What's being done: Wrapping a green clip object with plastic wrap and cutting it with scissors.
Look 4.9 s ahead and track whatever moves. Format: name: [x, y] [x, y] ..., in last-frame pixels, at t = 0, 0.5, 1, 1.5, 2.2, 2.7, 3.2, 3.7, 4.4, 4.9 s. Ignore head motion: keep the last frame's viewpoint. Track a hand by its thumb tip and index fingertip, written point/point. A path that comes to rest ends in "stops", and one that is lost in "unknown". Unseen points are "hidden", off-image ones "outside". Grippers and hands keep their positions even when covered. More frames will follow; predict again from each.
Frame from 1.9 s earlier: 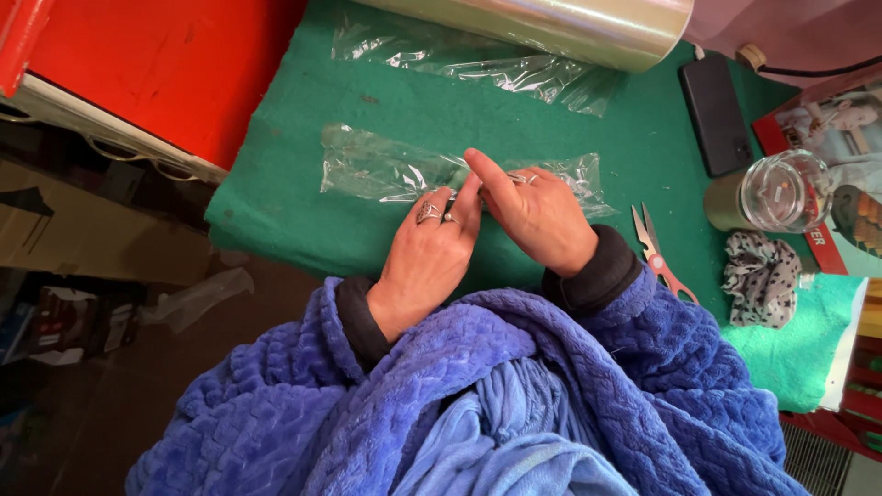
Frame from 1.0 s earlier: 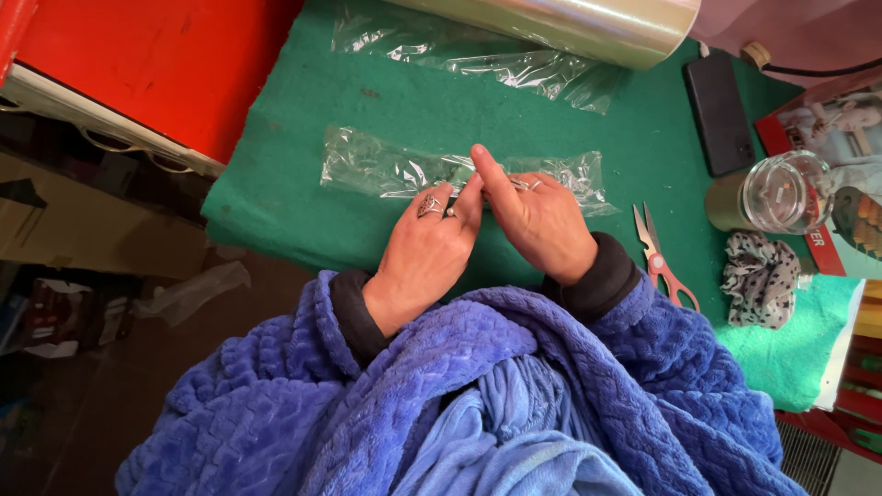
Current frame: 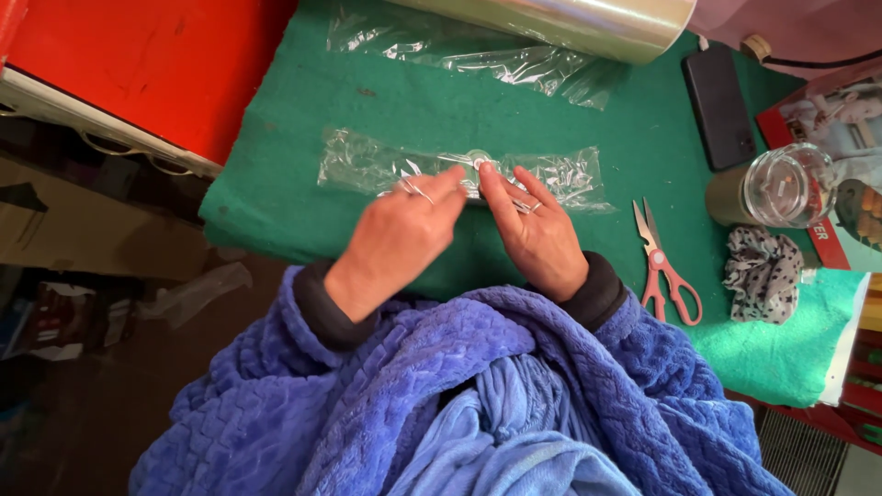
cut strip of clear plastic wrap: [448, 165] [452, 177] [449, 178] [450, 180] [450, 180] [451, 181] [451, 181] [453, 177] [463, 182] [456, 177]
left hand: [446, 214]/[459, 191] [404, 170]/[419, 140] [407, 165]/[409, 149] [405, 167]/[400, 157] [395, 161]/[384, 151] [409, 184]/[412, 148] [422, 174]/[425, 139] [423, 152]/[430, 149] [434, 187]/[437, 182] [443, 206]/[447, 204]

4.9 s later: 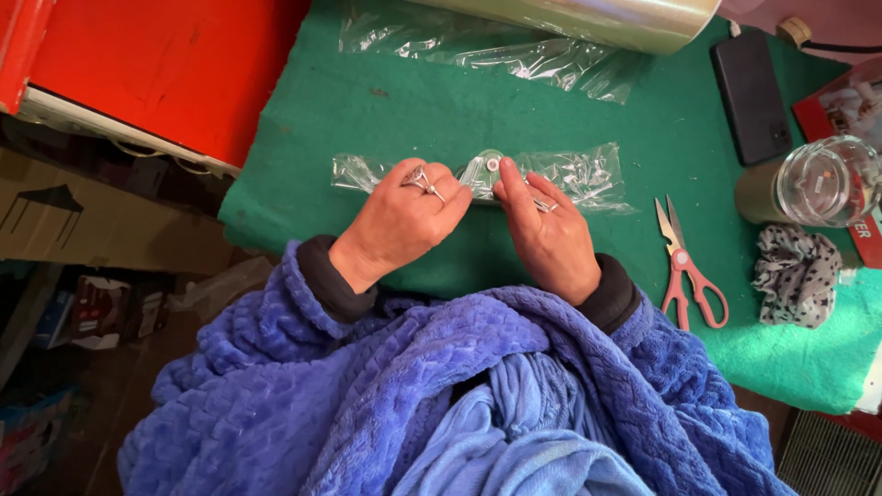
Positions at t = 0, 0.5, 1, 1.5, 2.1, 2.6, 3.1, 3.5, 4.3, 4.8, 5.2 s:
cut strip of clear plastic wrap: [466, 174] [465, 172] [463, 175] [461, 175] [506, 177] [520, 178] [518, 180] [515, 183] [452, 181] stops
left hand: [453, 203]/[457, 201] [451, 211]/[463, 193] [462, 223]/[480, 191] [476, 237]/[492, 180] [475, 236]/[492, 181] [474, 234]/[492, 183] [474, 235]/[494, 183] [474, 234]/[492, 183] [469, 235]/[488, 182] stops
right hand: [512, 206]/[504, 161] [509, 203]/[502, 160] [509, 203]/[502, 160] [511, 210]/[497, 165] [526, 208]/[551, 155] [560, 197]/[563, 145] [559, 187]/[558, 174] [563, 182]/[563, 171] [523, 220]/[517, 211] [520, 228]/[513, 220] [526, 242]/[516, 220]

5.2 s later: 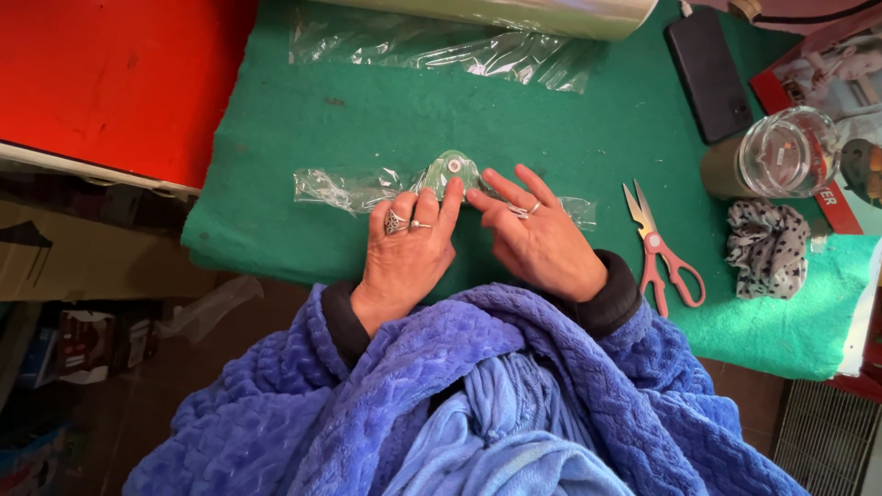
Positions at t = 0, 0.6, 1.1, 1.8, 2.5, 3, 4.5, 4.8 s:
cut strip of clear plastic wrap: [419, 183] [416, 183] [416, 183] [425, 184] [427, 187] [477, 191] [420, 188] [416, 187]
right hand: [501, 239]/[488, 218] [487, 232]/[480, 199] [478, 237]/[474, 221] [488, 246]/[483, 230] [509, 236]/[505, 210] [493, 205]/[505, 166] [474, 225]/[473, 167] [467, 218]/[444, 178]

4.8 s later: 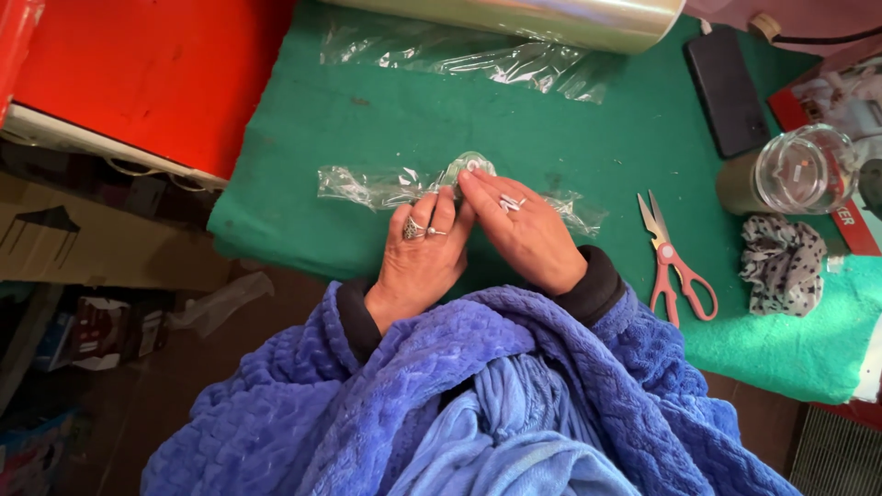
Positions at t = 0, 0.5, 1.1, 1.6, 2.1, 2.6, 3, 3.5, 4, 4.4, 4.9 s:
cut strip of clear plastic wrap: [433, 185] [431, 189] [437, 185] [432, 186] [439, 185] [448, 184] [442, 186] [436, 189] [436, 192] [436, 193] [437, 202]
left hand: [455, 234]/[468, 194] [454, 251]/[463, 210] [413, 210]/[411, 179] [405, 224]/[399, 217] [440, 222]/[428, 160] [441, 227]/[436, 182] [426, 216]/[423, 188] [407, 207]/[402, 212] [418, 221]/[414, 227] [438, 224]/[435, 229] [477, 259]/[475, 257]
right hand: [481, 217]/[461, 176] [479, 215]/[455, 180] [478, 217]/[452, 193] stops

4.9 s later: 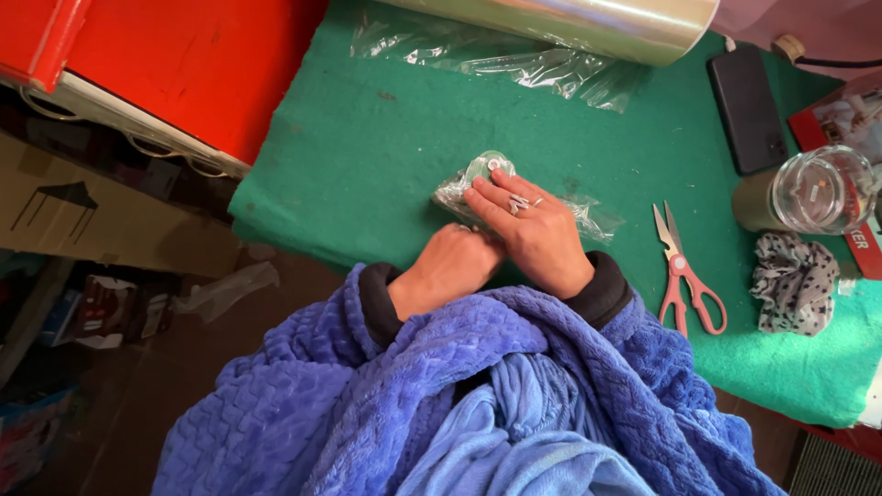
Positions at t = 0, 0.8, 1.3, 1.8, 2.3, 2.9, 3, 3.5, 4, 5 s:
green clip: [485, 171] [481, 171] [482, 171] [482, 170] [484, 171] [485, 172] [484, 171] [478, 165] [517, 185] [532, 211]
cut strip of clear plastic wrap: [455, 197] [455, 192] [458, 188] [459, 188] [462, 192] [470, 206] [470, 206] [558, 102] [568, 100] [613, 139]
left hand: [490, 256]/[488, 255] [445, 200]/[434, 189] [447, 206]/[441, 190] [441, 208]/[451, 199] [459, 194]/[456, 182] [461, 194]/[462, 172] [463, 192]/[460, 172] [438, 175]/[431, 163] [468, 209]/[464, 187] [492, 239]/[481, 190]
right hand: [495, 222]/[469, 193] [498, 219]/[466, 192] [495, 219]/[467, 192] [496, 219]/[465, 191] [494, 220]/[464, 191] [497, 215]/[472, 187] [498, 215]/[473, 181] [509, 246]/[541, 225] [495, 234]/[560, 152] [533, 221]/[547, 185]

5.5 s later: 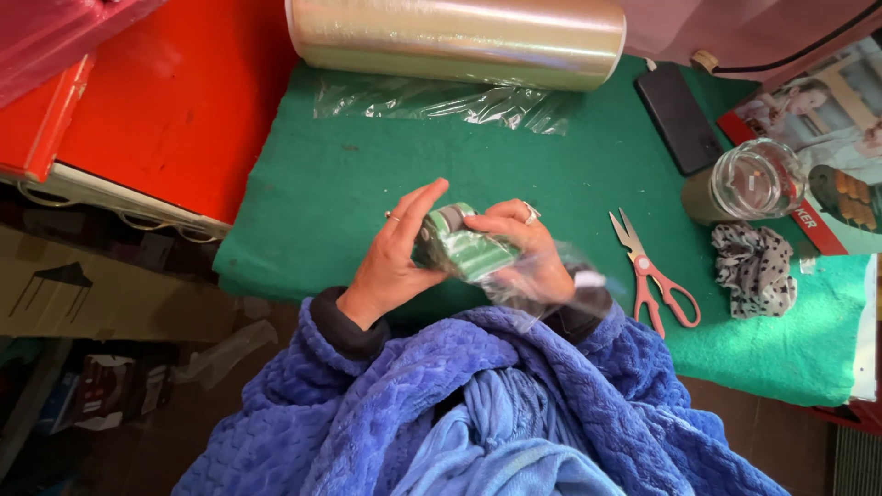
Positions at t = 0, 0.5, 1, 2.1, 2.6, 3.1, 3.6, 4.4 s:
green clip: [466, 242] [448, 233] [450, 215] [447, 213] [457, 232] [456, 208] [444, 212] [427, 209]
cut strip of clear plastic wrap: [524, 285] [505, 288] [502, 276] [470, 275] [470, 269] [458, 246] [459, 250] [430, 247]
left hand: [454, 270]/[439, 182] [421, 210]/[433, 192] [430, 190]/[456, 183] [424, 211]/[427, 167] [445, 234]/[440, 186] [449, 240]/[439, 175] [447, 241]/[434, 188] [440, 199]/[427, 184]
right hand: [487, 277]/[472, 222] [534, 191]/[471, 225] [486, 229]/[462, 270] [471, 272]/[454, 279] [469, 266]/[459, 262] [465, 238]/[459, 242] [455, 226]/[444, 238] [430, 240]/[439, 256]

